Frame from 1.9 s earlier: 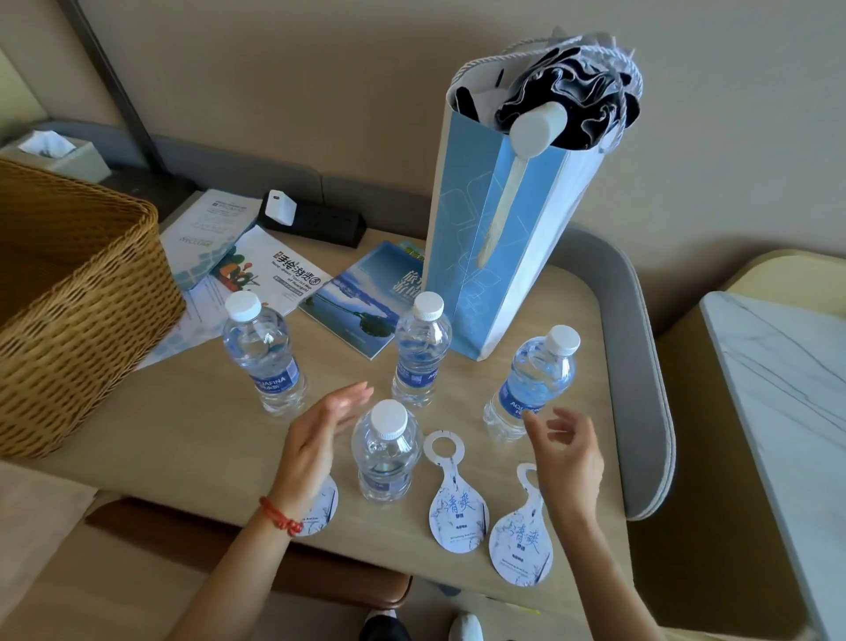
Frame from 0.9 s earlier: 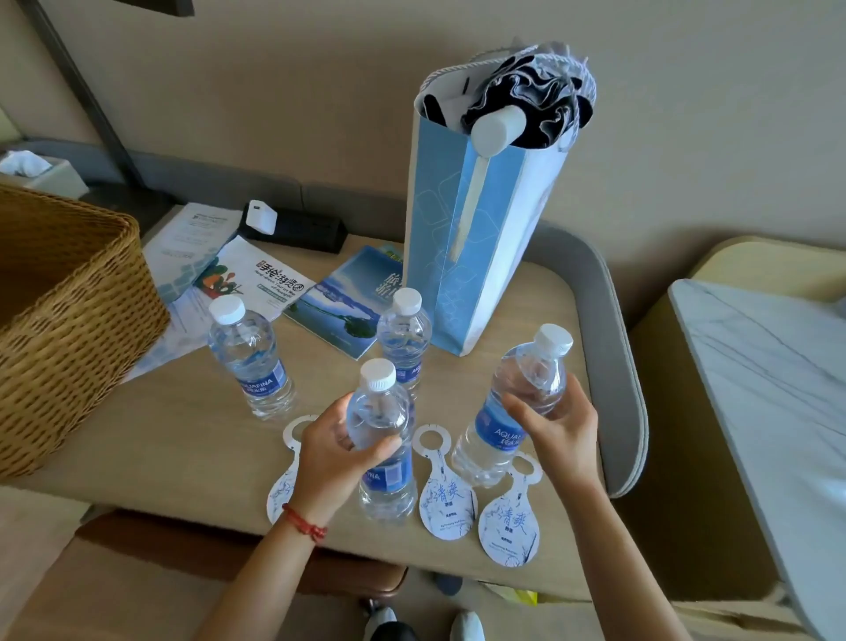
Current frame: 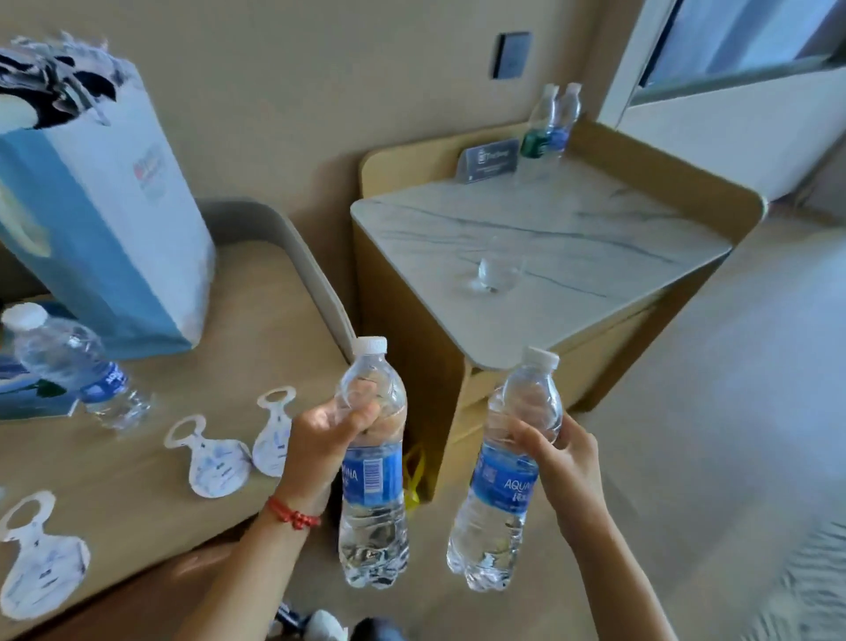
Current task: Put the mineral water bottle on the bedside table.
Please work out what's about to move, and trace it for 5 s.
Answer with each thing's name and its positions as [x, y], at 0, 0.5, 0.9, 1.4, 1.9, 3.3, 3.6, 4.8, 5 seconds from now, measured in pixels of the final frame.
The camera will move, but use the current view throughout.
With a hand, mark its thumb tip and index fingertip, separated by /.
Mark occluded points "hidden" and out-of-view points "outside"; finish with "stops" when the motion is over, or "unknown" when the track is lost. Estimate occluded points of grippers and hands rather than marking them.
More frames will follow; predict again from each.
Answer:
clear water bottle with blue label: [373, 465] [757, 547] outside outside outside outside outside outside outside
clear water bottle with blue label: [506, 472] outside outside outside outside outside outside outside outside
left hand: [381, 416]/[379, 405] [838, 517]/[748, 480] outside outside outside outside outside outside outside
right hand: [510, 431]/[505, 409] outside outside outside outside outside outside outside outside

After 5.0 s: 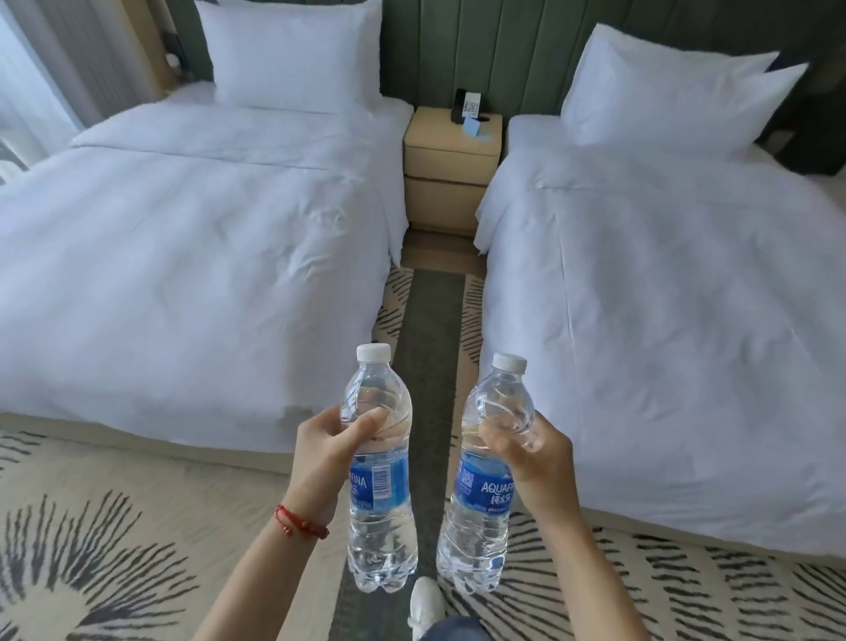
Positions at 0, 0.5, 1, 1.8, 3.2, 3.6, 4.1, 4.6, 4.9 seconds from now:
clear water bottle with blue label: [379, 472] [398, 269] [397, 158] [428, 82] [441, 51] [435, 72] [434, 90] [433, 103] [431, 103]
clear water bottle with blue label: [486, 477] [471, 255] [448, 148] [461, 69] [465, 44] [456, 65] [452, 82] [452, 92] [453, 95]
left hand: [384, 418]/[386, 412] [402, 216]/[402, 233] [400, 112]/[401, 133] [433, 51]/[432, 65] [448, 34]/[443, 39] [441, 62]/[435, 60] [439, 83]/[434, 79] [437, 99]/[432, 92] [435, 100]/[431, 92]
right hand: [487, 433]/[485, 421] [472, 226]/[477, 227] [453, 127]/[458, 130] [462, 54]/[463, 64] [461, 38]/[465, 41] [451, 61]/[457, 64] [447, 84]/[453, 79] [446, 96]/[453, 90] [448, 99]/[455, 93]

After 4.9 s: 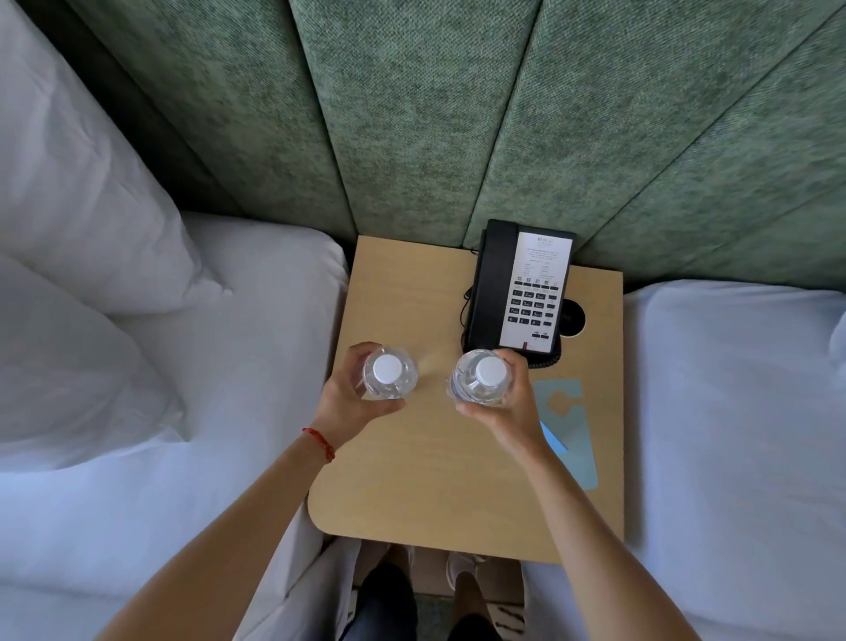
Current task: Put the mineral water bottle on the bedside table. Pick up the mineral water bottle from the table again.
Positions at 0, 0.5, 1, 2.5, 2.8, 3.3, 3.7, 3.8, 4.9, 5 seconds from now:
left hand: [403, 405]/[384, 352] [409, 412]/[377, 357] [379, 474]/[344, 429] unknown
right hand: [458, 409]/[486, 358] [466, 409]/[504, 359] [484, 456]/[502, 402] outside unknown

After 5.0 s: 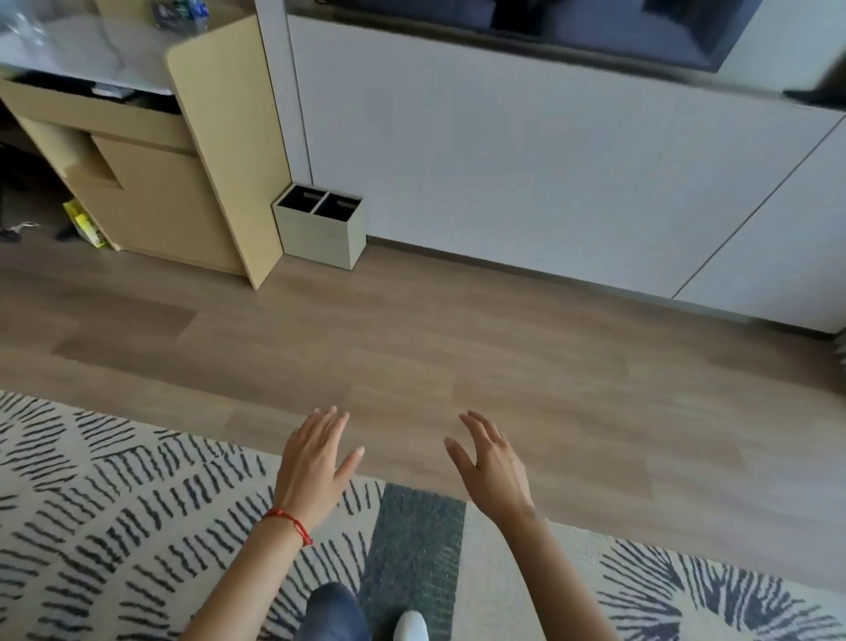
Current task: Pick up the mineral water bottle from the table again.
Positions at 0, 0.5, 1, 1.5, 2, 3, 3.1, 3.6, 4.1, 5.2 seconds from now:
left hand: [364, 442]/[343, 409] [260, 302]/[248, 294] [124, 267]/[110, 290] [18, 220]/[0, 241] outside outside outside outside outside outside
right hand: [448, 434]/[459, 408] [324, 294]/[335, 283] [173, 243]/[193, 252] [56, 173]/[73, 191] outside outside outside outside outside outside

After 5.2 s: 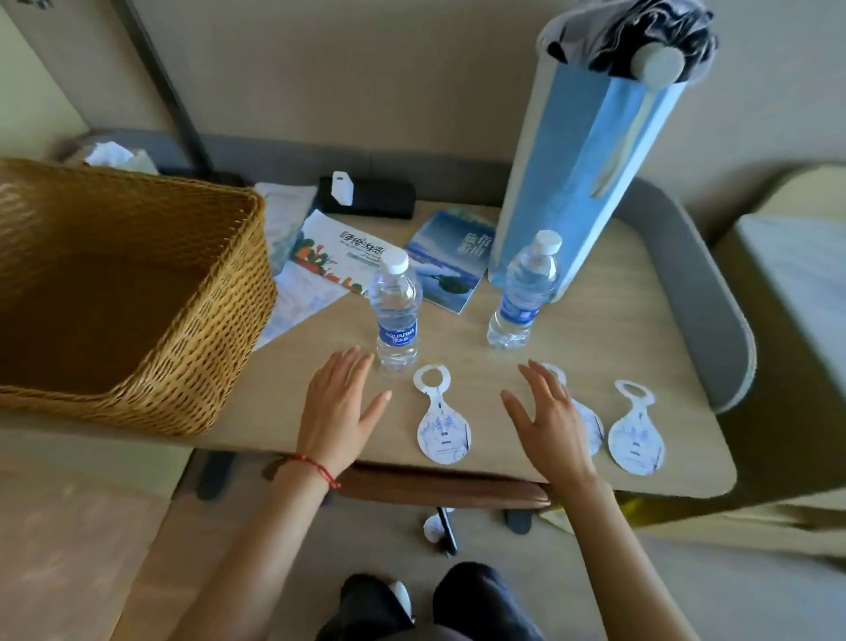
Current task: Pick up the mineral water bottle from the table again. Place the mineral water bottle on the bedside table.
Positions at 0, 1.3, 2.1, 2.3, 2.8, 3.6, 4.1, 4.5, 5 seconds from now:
clear water bottle with blue label: [395, 311] [395, 312] [411, 341] [432, 366] [633, 552] outside outside outside outside
clear water bottle with blue label: [525, 293] [522, 292] [541, 359] [581, 407] outside hidden outside outside hidden
left hand: [387, 391]/[367, 368] [423, 298]/[386, 274] [424, 314]/[412, 295] [445, 347]/[444, 320] [700, 580]/[702, 528] unknown
right hand: [504, 394]/[520, 366] [514, 280]/[543, 249] [539, 342]/[563, 314] [584, 394]/[620, 367] outside unknown

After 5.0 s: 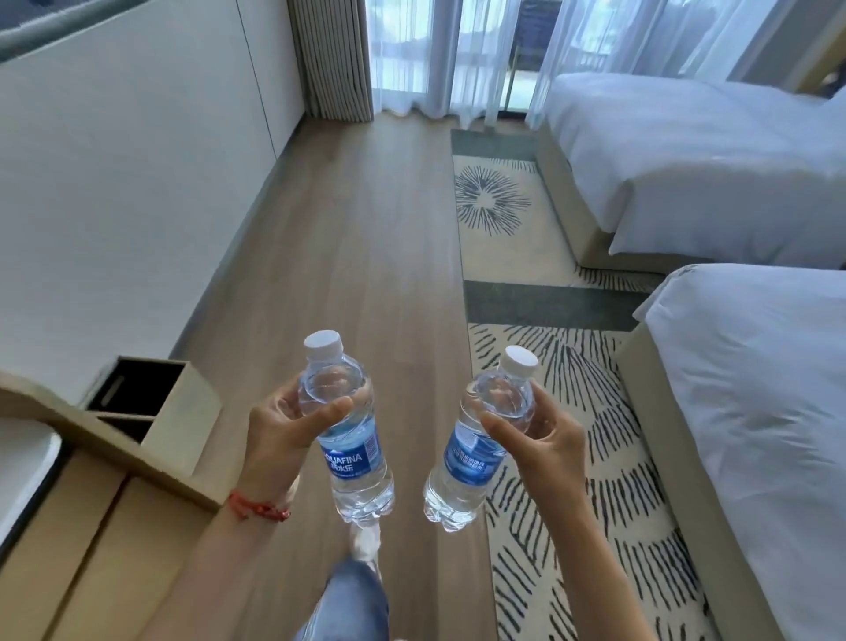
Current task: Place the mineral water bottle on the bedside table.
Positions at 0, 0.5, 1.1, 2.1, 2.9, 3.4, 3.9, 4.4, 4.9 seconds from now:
clear water bottle with blue label: [346, 431] [385, 210] [463, 129] [574, 86] [704, 98] [798, 107] outside outside outside
clear water bottle with blue label: [480, 440] [466, 221] [517, 140] [601, 101] [734, 108] [826, 119] outside outside outside
left hand: [355, 410]/[346, 374] [391, 194]/[390, 189] [468, 115]/[464, 118] [584, 78]/[587, 87] [716, 90]/[717, 100] [812, 99]/[809, 110] outside outside outside
right hand: [479, 422]/[494, 381] [467, 212]/[481, 197] [519, 127]/[530, 128] [603, 98]/[616, 96] [739, 101]/[753, 110] [833, 110]/outside outside outside outside

